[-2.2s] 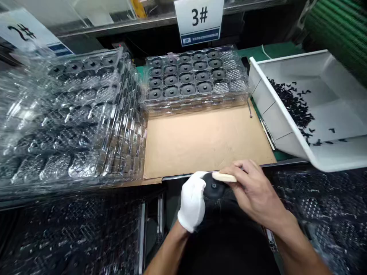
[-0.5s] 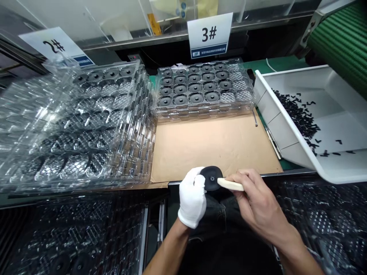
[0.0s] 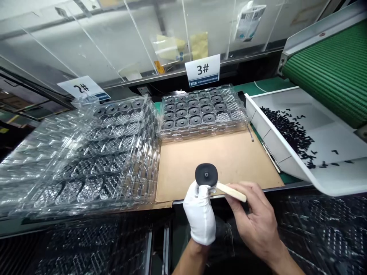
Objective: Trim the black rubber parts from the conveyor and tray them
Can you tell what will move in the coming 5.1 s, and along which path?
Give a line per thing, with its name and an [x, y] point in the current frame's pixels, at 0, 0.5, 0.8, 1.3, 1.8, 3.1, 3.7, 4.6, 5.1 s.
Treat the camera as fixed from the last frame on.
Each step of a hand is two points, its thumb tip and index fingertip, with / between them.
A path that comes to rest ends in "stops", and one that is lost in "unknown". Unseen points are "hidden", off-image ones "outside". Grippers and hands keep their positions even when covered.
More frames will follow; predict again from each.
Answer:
black oval rubber part: [206, 175] [208, 179] [209, 181] [213, 184] [221, 194] [218, 186] [217, 189] [218, 195] [222, 196]
cream wedge-shaped sponge: [231, 192] [226, 191] [239, 174] [228, 178] [226, 182] [227, 186] [228, 176] [230, 172] [230, 172]
left hand: [204, 182]/[208, 183] [207, 187]/[209, 185] [208, 187]/[212, 186] [213, 191]/[215, 190] [218, 195]/[223, 195] [216, 194]/[221, 194] [212, 194]/[219, 203] [225, 199]/[216, 181] [226, 201]/[220, 184]
right hand: [230, 196]/[225, 188] [231, 194]/[221, 186] [236, 180]/[234, 171] [230, 184]/[225, 174] [228, 185]/[221, 178] [230, 191]/[222, 185] [230, 180]/[232, 173] [226, 198]/[223, 188] [227, 193]/[226, 190]

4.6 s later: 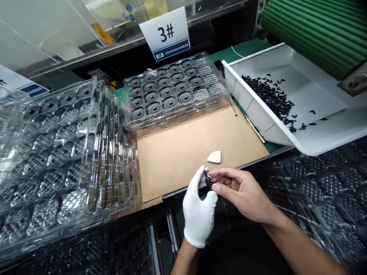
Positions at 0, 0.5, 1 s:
left hand: [213, 185]/[202, 169] [215, 187]/[207, 170] [189, 181]/[199, 169]
right hand: [213, 186]/[209, 175] [214, 181]/[213, 177] [218, 173]/[219, 171]

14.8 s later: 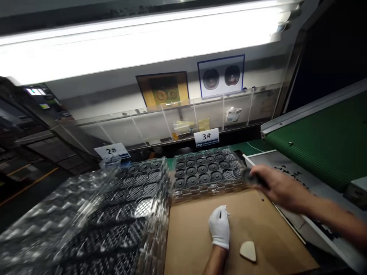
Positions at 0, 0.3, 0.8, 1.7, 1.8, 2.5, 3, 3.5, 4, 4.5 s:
cream wedge-shaped sponge: [248, 251] [248, 251] [248, 251] outside [263, 272] outside outside outside outside outside
black oval rubber part: [249, 177] [230, 227] [240, 226] stops
black oval rubber part: [260, 181] [237, 234] [250, 263] [231, 262] [234, 263] [238, 271] outside outside outside outside
right hand: [258, 184]/[254, 174] [238, 243]/[230, 229] [251, 266]/[244, 262] [266, 265]/[263, 260] [266, 265]/[262, 260] outside outside/[257, 268] outside/[255, 270] outside outside

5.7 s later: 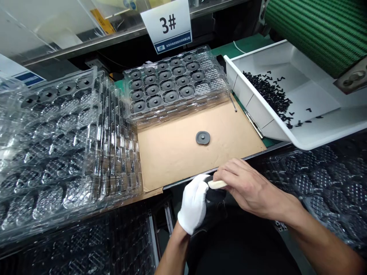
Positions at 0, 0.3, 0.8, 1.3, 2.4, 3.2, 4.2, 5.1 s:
cream wedge-shaped sponge: [217, 184] [217, 182] [224, 171] [222, 178] [226, 170] [226, 166] [228, 172] [220, 173]
black oval rubber part: [215, 191] [217, 191] [211, 176] [206, 166] [200, 162] [208, 167] [209, 172] [211, 170]
left hand: [206, 181]/[216, 179] [206, 181]/[216, 181] [199, 177]/[206, 170] [200, 171]/[203, 168] [201, 169]/[203, 166] [205, 173]/[205, 168] [204, 178]/[208, 174] [209, 178]/[214, 180]
right hand: [226, 182]/[215, 184] [225, 180]/[215, 180] [229, 175]/[221, 167] [225, 182]/[221, 172] [228, 173]/[224, 163] [229, 167]/[220, 159] [231, 175]/[224, 168] [222, 175]/[216, 170]

